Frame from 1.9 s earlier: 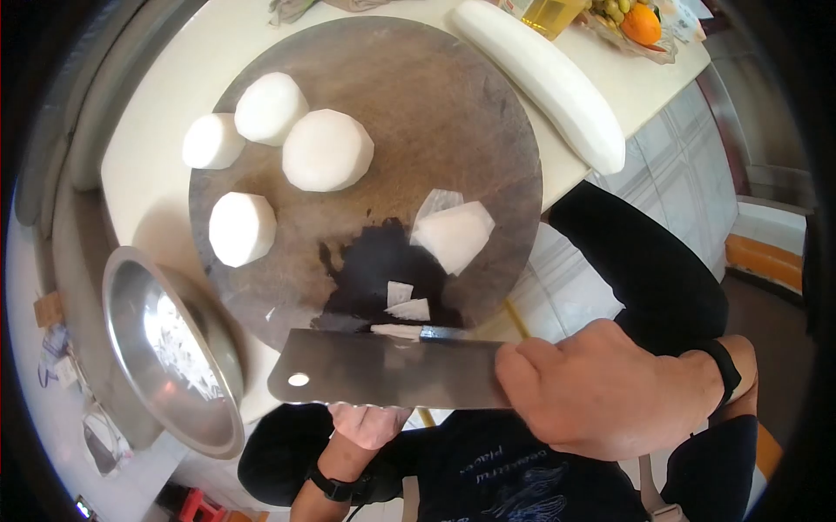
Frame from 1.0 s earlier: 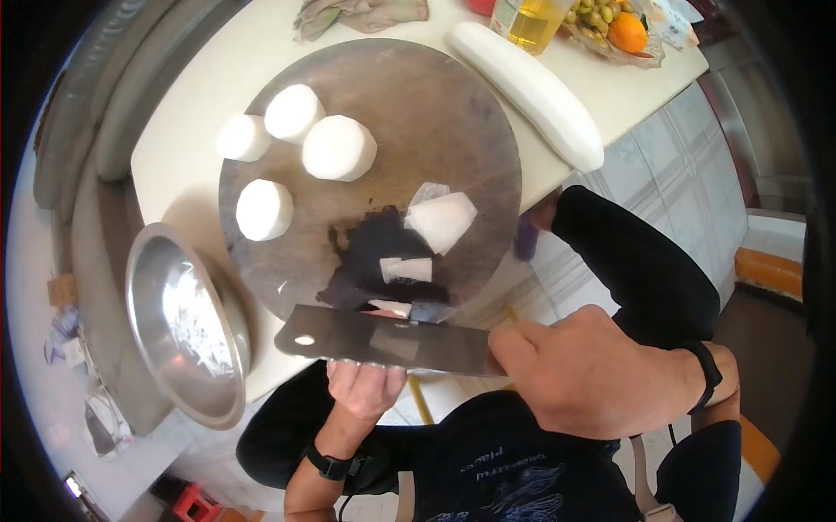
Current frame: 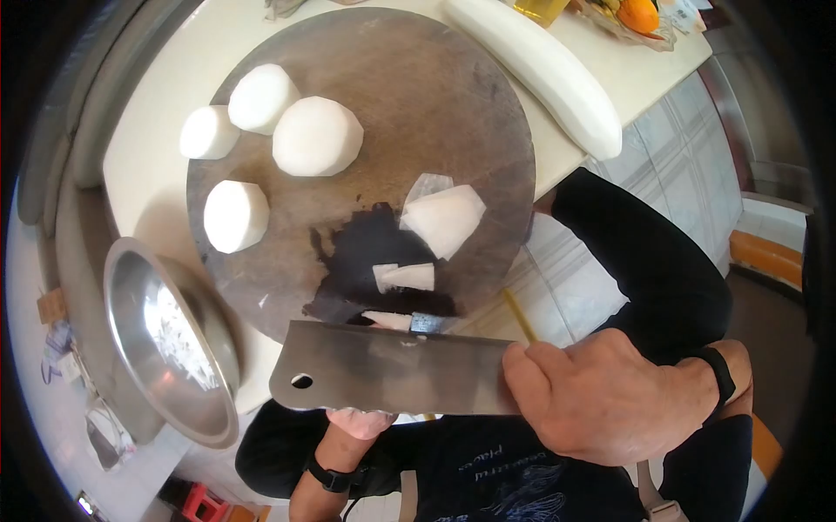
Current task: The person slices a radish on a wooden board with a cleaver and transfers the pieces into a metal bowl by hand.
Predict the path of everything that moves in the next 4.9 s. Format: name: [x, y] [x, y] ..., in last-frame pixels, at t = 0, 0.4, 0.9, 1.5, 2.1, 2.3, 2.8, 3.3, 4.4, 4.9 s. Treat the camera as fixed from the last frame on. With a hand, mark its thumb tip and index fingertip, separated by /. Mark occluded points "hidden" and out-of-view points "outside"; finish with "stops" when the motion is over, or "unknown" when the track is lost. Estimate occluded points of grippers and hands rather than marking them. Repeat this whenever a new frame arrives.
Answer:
steel cleaver with black handle: [398, 371] [373, 351] [374, 350] [387, 359] [357, 353] [372, 318] [390, 359] [383, 359] [385, 349] [373, 355]
left hand: [396, 368]/[392, 346] [400, 359]/[393, 344] [387, 346]/[387, 340] [402, 353]/[387, 340] [387, 347]/[388, 339] [398, 337]/[396, 341] [395, 345]/[389, 338] [393, 351]/[388, 337] [392, 336]/[392, 347] [399, 349]/[386, 336]
right hand: [522, 407]/[540, 378] [503, 397]/[509, 366] [519, 396]/[523, 376] [516, 406]/[525, 380] [482, 397]/[478, 379] [512, 369]/[511, 356] [526, 397]/[531, 381] [525, 405]/[519, 376] [523, 397]/[515, 378] [503, 403]/[496, 384]

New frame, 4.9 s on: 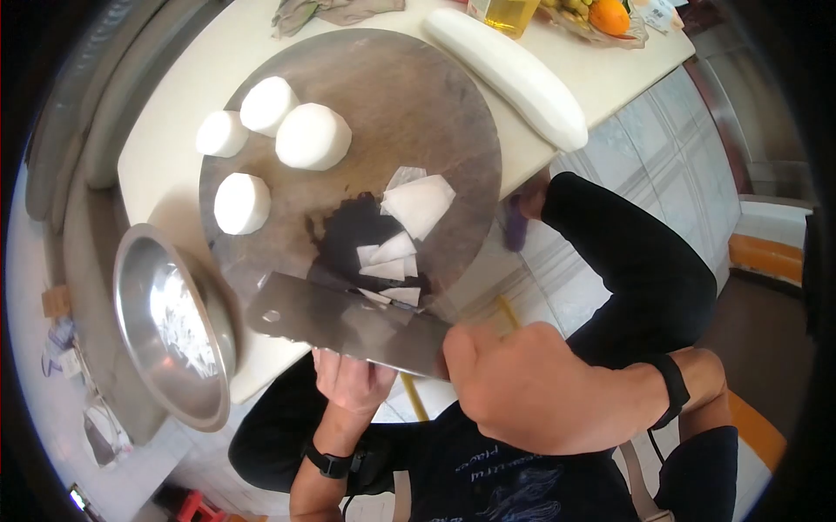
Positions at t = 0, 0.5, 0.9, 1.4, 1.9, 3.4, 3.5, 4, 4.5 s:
steel cleaver with black handle: [355, 328] [319, 298] [340, 278] [356, 256] [337, 268] [352, 319] [348, 322] [348, 325] [325, 306]
left hand: [384, 331]/[371, 316] [379, 324]/[373, 320] [383, 312]/[380, 313] [393, 317]/[387, 314] [379, 316]/[375, 309] [380, 335]/[373, 327] [380, 335]/[374, 322] [371, 341]/[370, 321] [376, 326]/[370, 321]
right hand: [480, 379]/[471, 357] [438, 362]/[433, 347] [448, 343]/[455, 325] [466, 337]/[473, 318] [440, 334]/[454, 323] [469, 384]/[469, 368] [466, 385]/[468, 369] [466, 382]/[469, 359] [440, 362]/[444, 347]

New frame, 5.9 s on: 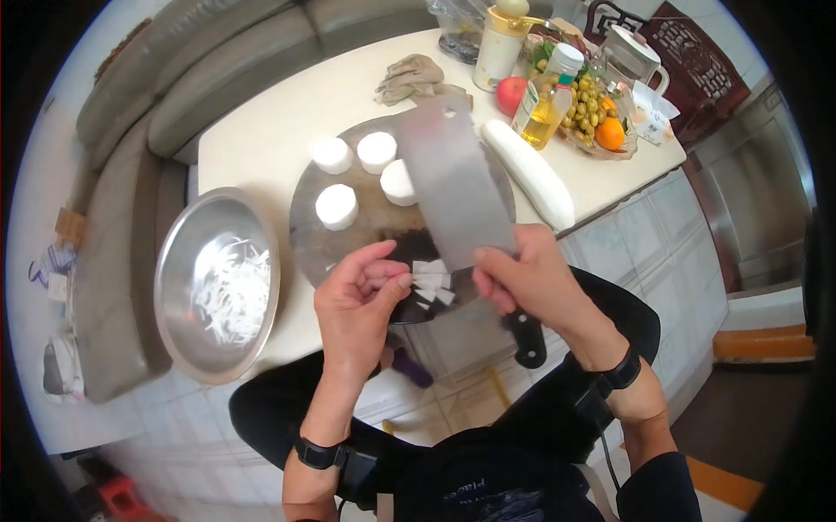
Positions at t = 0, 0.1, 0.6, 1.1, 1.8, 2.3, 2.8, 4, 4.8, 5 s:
steel cleaver with black handle: [460, 189] [469, 192] [505, 310] [482, 347] [455, 351] [454, 343] [450, 341] [445, 339] [462, 318] [474, 315]
left hand: [404, 277]/[393, 245] [393, 278]/[392, 254] [410, 322]/[420, 307] [408, 344]/[419, 322] [411, 347]/[420, 326] [410, 345]/[419, 325] [411, 345]/[417, 328] [412, 345]/[416, 331] [425, 327]/[425, 306] [426, 328]/[427, 309]
right hand: [479, 255]/[484, 277] [491, 254]/[494, 277] [524, 374]/[526, 394] [520, 403]/[528, 401] [530, 401]/[530, 387] [531, 400]/[528, 380] [523, 395]/[526, 378] [513, 393]/[515, 376] [511, 367]/[516, 363] [522, 370]/[525, 368]

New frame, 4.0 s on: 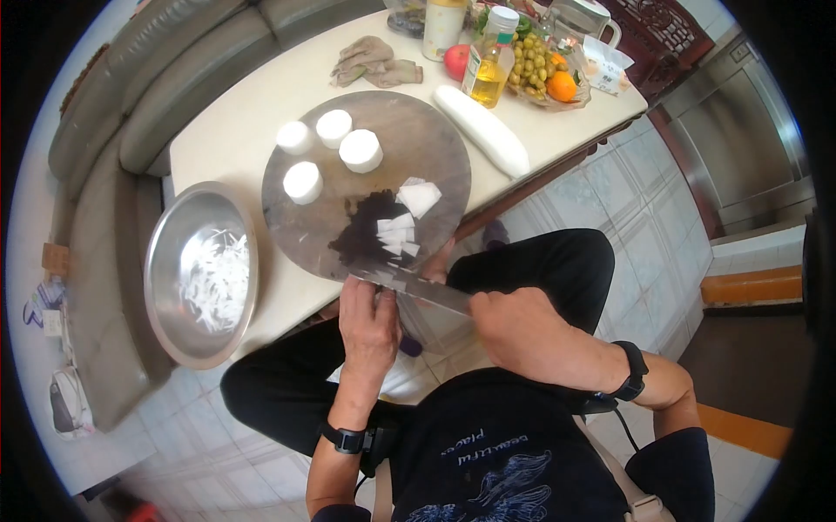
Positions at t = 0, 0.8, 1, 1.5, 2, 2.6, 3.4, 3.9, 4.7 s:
steel cleaver with black handle: [415, 287] [426, 262] [438, 259] [440, 262] [447, 263] [451, 259] [377, 220] [353, 221] [231, 266]
left hand: [387, 300]/[388, 285] [396, 279]/[392, 258] [397, 280]/[395, 261] [397, 279]/[397, 273] [403, 283]/[406, 261] [293, 270]/[293, 260] [296, 240]/[300, 223] [223, 248]/[220, 229] [166, 278]/[177, 261]
right hand: [489, 332]/[488, 316] [480, 304]/[486, 301] [492, 307]/[496, 306] [492, 310]/[498, 311] [498, 313]/[507, 315] [506, 311]/[514, 315] [422, 285]/[440, 310] [398, 288]/[412, 309] [265, 298]/[275, 307]

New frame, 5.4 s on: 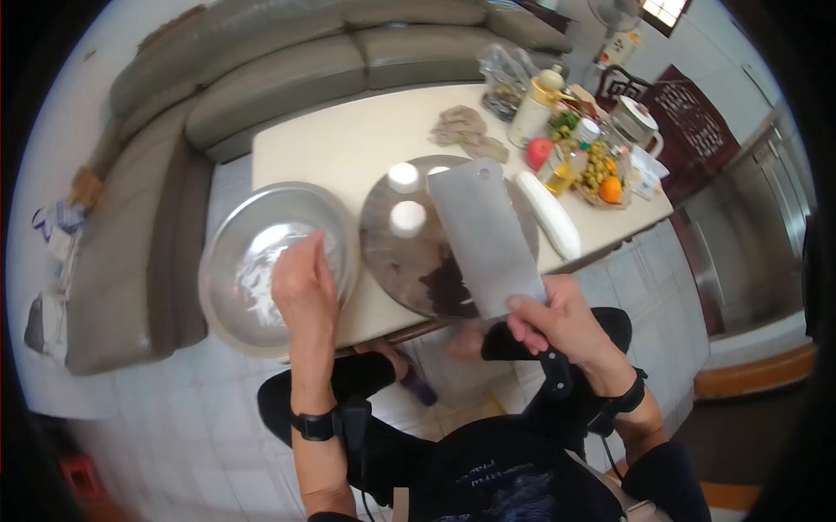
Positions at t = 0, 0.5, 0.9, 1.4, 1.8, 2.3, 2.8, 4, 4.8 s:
steel cleaver with black handle: [487, 241] [522, 290] [494, 302] [469, 310] [467, 309] [453, 299] [441, 292] [452, 296] [483, 266]
left hand: [320, 251]/[319, 235] [467, 304]/[472, 292] [440, 327]/[459, 297] [446, 322]/[454, 305] [443, 324]/[450, 308] [444, 323]/[449, 309] [444, 324]/[448, 312] [445, 325]/[450, 308] [444, 300]/[447, 289]
right hand: [513, 300]/[517, 321] [557, 335]/[562, 342] [538, 343]/[540, 337] [537, 350]/[535, 332] [537, 345]/[534, 328] [517, 342]/[515, 327] [503, 336]/[500, 323] [511, 343]/[512, 332] [516, 313]/[515, 317]

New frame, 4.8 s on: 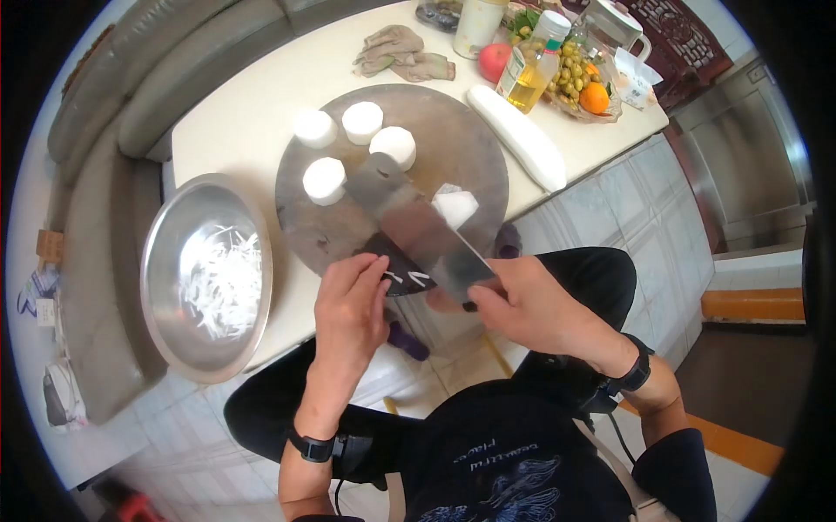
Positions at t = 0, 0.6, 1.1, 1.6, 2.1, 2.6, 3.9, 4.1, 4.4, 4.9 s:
steel cleaver with black handle: [422, 232] [487, 293] [462, 299] [411, 301] [308, 334] [528, 231] [415, 290] [416, 299] [409, 299] [385, 295]
thin white radish slice: [444, 263] [444, 263] [444, 263] [444, 263] [444, 263] [444, 263] [404, 276] [399, 277] stops
thin white radish strips: [410, 278] [410, 278] [384, 281] [356, 283] hidden hidden hidden hidden hidden hidden
left hand: [383, 281]/[382, 268] [376, 286]/[369, 262] [437, 330]/[381, 266] [382, 300]/[337, 260] [217, 293]/[213, 286] [273, 273]/[269, 265] [396, 317]/[403, 298] stops
right hand: [476, 294]/[478, 294] [535, 342]/[537, 352] [496, 353]/[497, 365] [455, 358]/[460, 372] [376, 389]/[399, 409] [552, 303]/[553, 323] [500, 334]/[498, 318] [506, 338]/[500, 318] [503, 335]/[498, 313] [478, 327]/[467, 308]

